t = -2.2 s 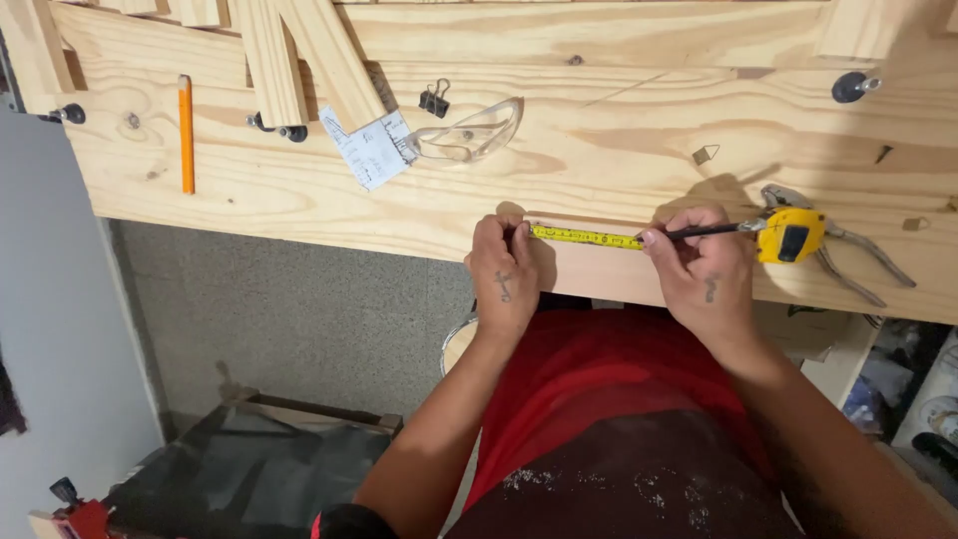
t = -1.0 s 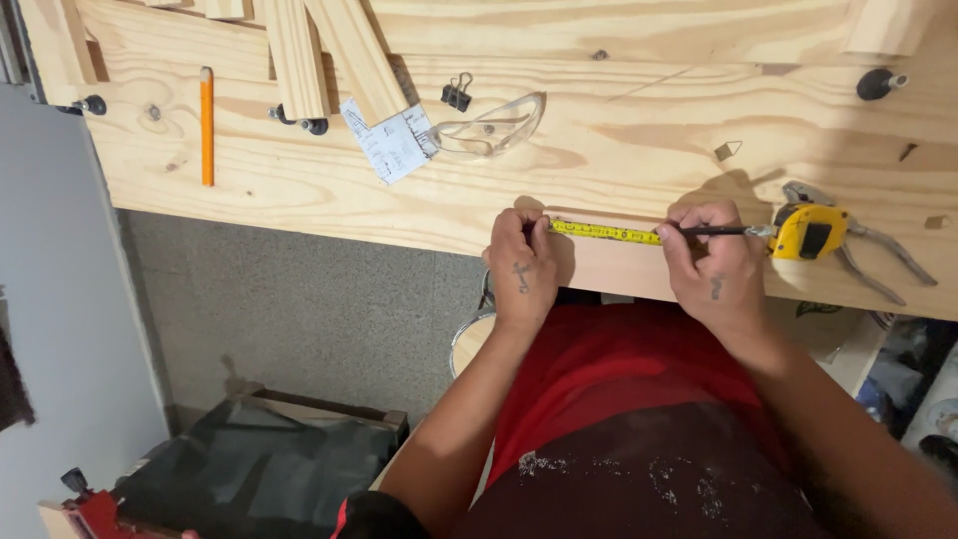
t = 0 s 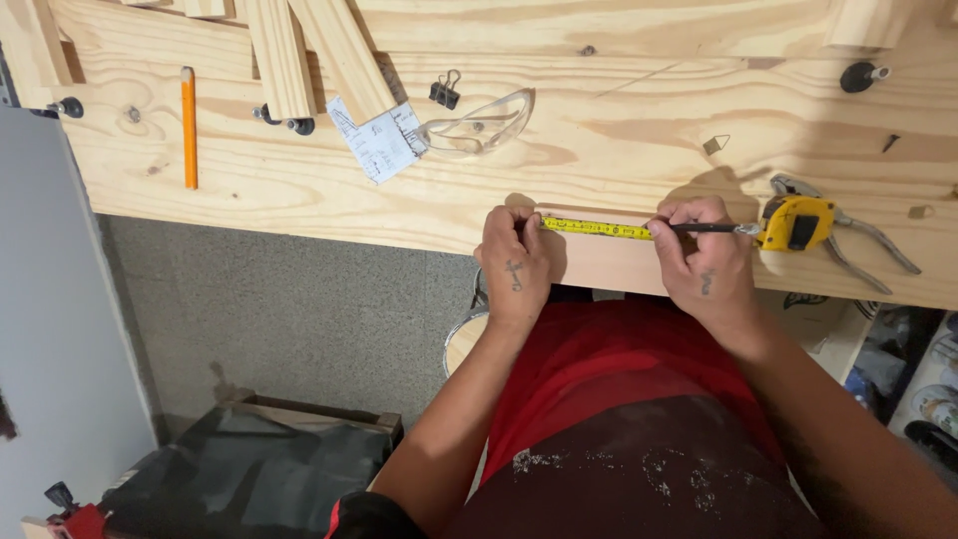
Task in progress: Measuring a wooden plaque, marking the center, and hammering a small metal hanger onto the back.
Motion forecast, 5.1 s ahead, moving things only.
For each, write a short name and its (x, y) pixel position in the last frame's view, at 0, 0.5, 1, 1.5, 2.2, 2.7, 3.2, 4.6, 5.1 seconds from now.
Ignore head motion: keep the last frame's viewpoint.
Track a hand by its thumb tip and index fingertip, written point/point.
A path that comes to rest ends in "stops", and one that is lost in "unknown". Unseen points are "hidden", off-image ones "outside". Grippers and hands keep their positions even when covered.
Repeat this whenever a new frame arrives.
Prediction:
yellow tape measure: (795, 223) (796, 224) (796, 224) (799, 225) (757, 238) (779, 242) (651, 297) (560, 237) (559, 230)
black pencil: (707, 228) (706, 230) (707, 229) (708, 230) (755, 277) (778, 268) (667, 348) (792, 266) (766, 259)
left hand: (532, 216)/(530, 219) (532, 216)/(529, 219) (533, 216)/(531, 220) (533, 215)/(531, 220) (528, 218)/(533, 225) (524, 220)/(526, 224) (611, 255)/(597, 254) (547, 245)/(554, 224) (555, 227)/(531, 236)
right hand: (653, 219)/(675, 221) (654, 219)/(675, 225) (655, 219)/(675, 224) (654, 219)/(674, 225) (731, 241)/(738, 207) (805, 253)/(779, 214) (642, 314)/(660, 280) (754, 257)/(759, 251) (751, 245)/(754, 243)

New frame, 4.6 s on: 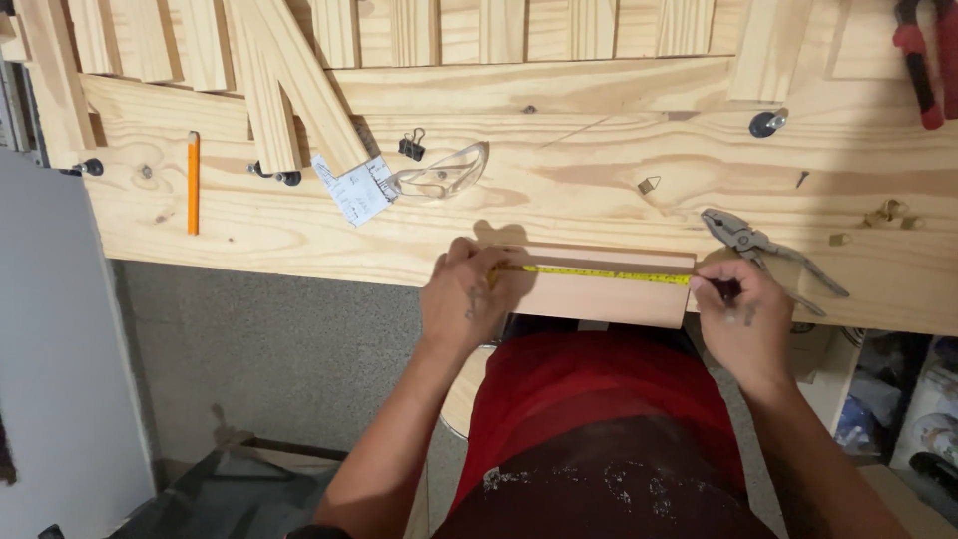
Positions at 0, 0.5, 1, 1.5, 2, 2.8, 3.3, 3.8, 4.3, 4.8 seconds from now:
black pencil: (728, 290) (707, 285) (705, 292) (699, 293) (656, 246) (644, 262) stops
left hand: (500, 276)/(509, 257) (508, 260)/(490, 269) (496, 255)/(491, 275) (499, 249)/(487, 268) (496, 256)/(491, 265) (496, 253)/(491, 260) (498, 256)/(493, 262) (498, 254)/(490, 259) (496, 247)/(491, 269) (500, 247)/(480, 270)
right hand: (694, 283)/(699, 278) (692, 273)/(695, 270) (692, 271)/(696, 271) (715, 257)/(702, 257) (604, 246)/(617, 247) (594, 249)/(608, 254) stops

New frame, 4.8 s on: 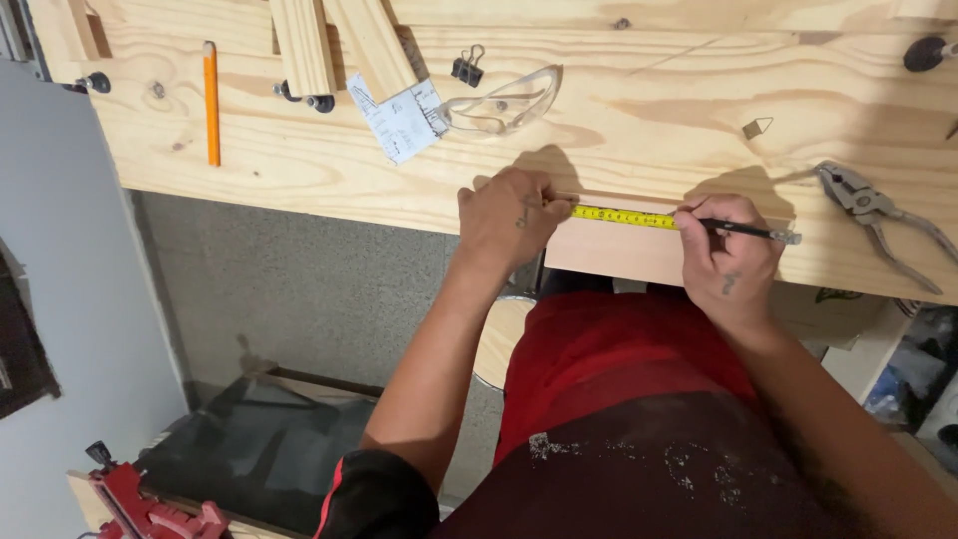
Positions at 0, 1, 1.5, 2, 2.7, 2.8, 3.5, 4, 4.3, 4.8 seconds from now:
yellow tape measure: (584, 213) (582, 212) (589, 223) (675, 352) outside outside outside stops
black pencil: (741, 229) (740, 228) (787, 269) (813, 387) outside outside outside outside stops
left hand: (566, 199)/(543, 225) (566, 202)/(545, 225) (568, 209)/(557, 226) (695, 365)/(698, 371) outside outside outside (827, 262)/(820, 246) (655, 237)/(652, 231) (651, 226)/(647, 218)
right hand: (684, 211)/(695, 211) (681, 209)/(693, 211) (752, 237)/(752, 237) (753, 345)/(753, 332) outside outside outside outside (872, 326)/(880, 294) (688, 264)/(691, 251)

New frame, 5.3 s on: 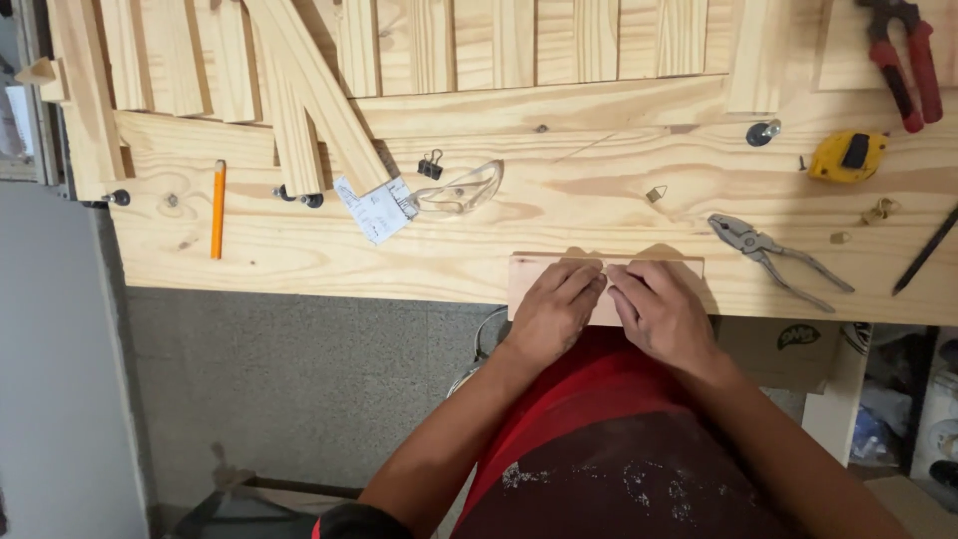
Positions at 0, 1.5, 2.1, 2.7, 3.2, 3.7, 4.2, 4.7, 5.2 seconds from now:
left hand: (601, 292)/(605, 280) (597, 294)/(603, 277) (593, 290)/(600, 279) (589, 293)/(599, 280) (592, 293)/(600, 280) (599, 290)/(605, 274) (596, 292)/(603, 274) (589, 294)/(596, 289) (581, 296)/(579, 309)
right hand: (611, 290)/(612, 276) (606, 273)/(613, 258) (607, 271)/(606, 262) (607, 272)/(608, 259) (609, 272)/(611, 257) (607, 271)/(611, 257) (609, 273)/(607, 262) (609, 277)/(608, 262) (604, 276)/(599, 264)

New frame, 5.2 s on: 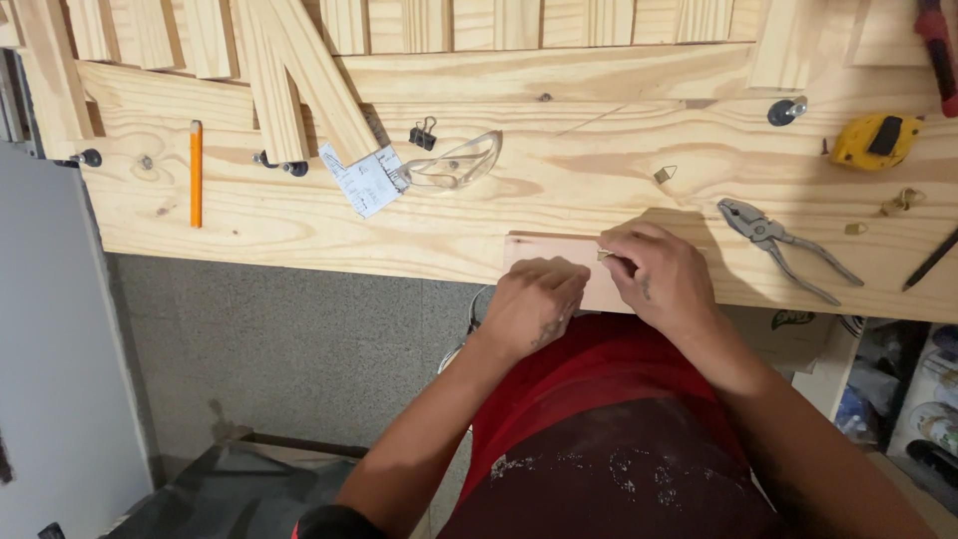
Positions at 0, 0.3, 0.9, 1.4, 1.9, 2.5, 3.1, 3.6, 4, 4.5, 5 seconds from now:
small brass triangle hanger: (603, 255) (603, 254) (602, 259) (597, 266) (597, 261) (600, 265) (611, 264) (609, 271) (656, 279) (707, 288) (693, 286)
left hand: (576, 282)/(573, 295) (578, 285)/(568, 292) (576, 264)/(585, 253) (588, 273)/(578, 249) (590, 264)/(571, 252) (592, 271)/(577, 255) (606, 268)/(588, 257) (600, 273)/(576, 265) (646, 281)/(627, 283) (715, 292)/(696, 292) (681, 290)/(662, 282)
right hand: (602, 261)/(598, 248) (603, 260)/(599, 246) (604, 261)/(601, 262) (601, 263)/(592, 262) (604, 256)/(611, 236) (609, 261)/(626, 252) (624, 264)/(635, 252) (620, 265)/(629, 255) (665, 282)/(656, 271) (717, 291)/(708, 276) (709, 283)/(700, 271)

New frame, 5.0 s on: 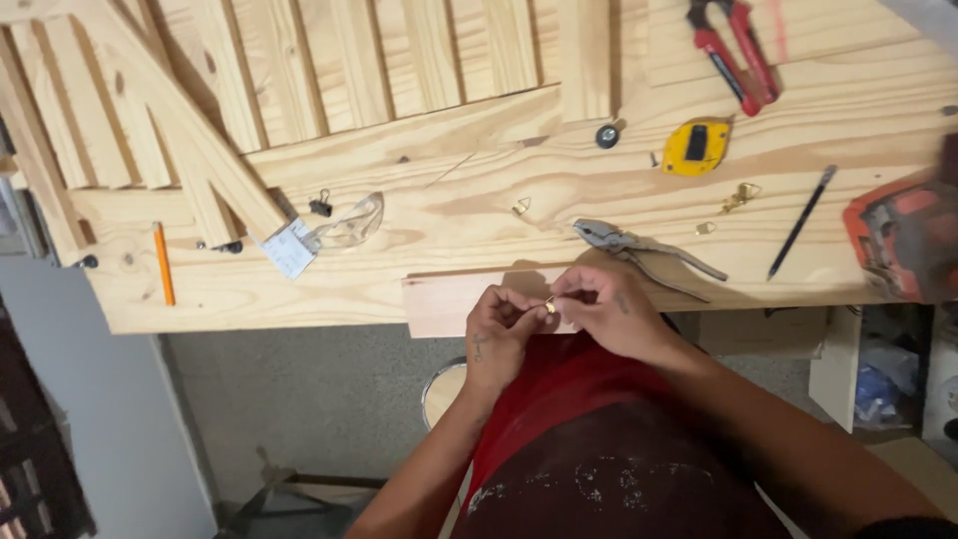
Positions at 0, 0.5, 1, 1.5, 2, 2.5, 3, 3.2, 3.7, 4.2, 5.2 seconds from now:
small brass triangle hanger: (551, 305) (526, 311) (478, 283) stops
left hand: (544, 310)/(526, 305) (530, 322)/(512, 289) (476, 309)/(477, 295) (461, 310)/(466, 292) (466, 306)/(468, 287) (472, 306)/(476, 292) (471, 304)/(474, 291) (468, 302)/(474, 290) (468, 300)/(472, 292) (468, 292)/(472, 290) (467, 292)/(465, 298)
right hand: (558, 302)/(554, 291) (534, 305)/(543, 297) (485, 282)/(497, 272) (481, 285)/(494, 281) (472, 288)/(467, 280) (478, 286)/(472, 276) stops

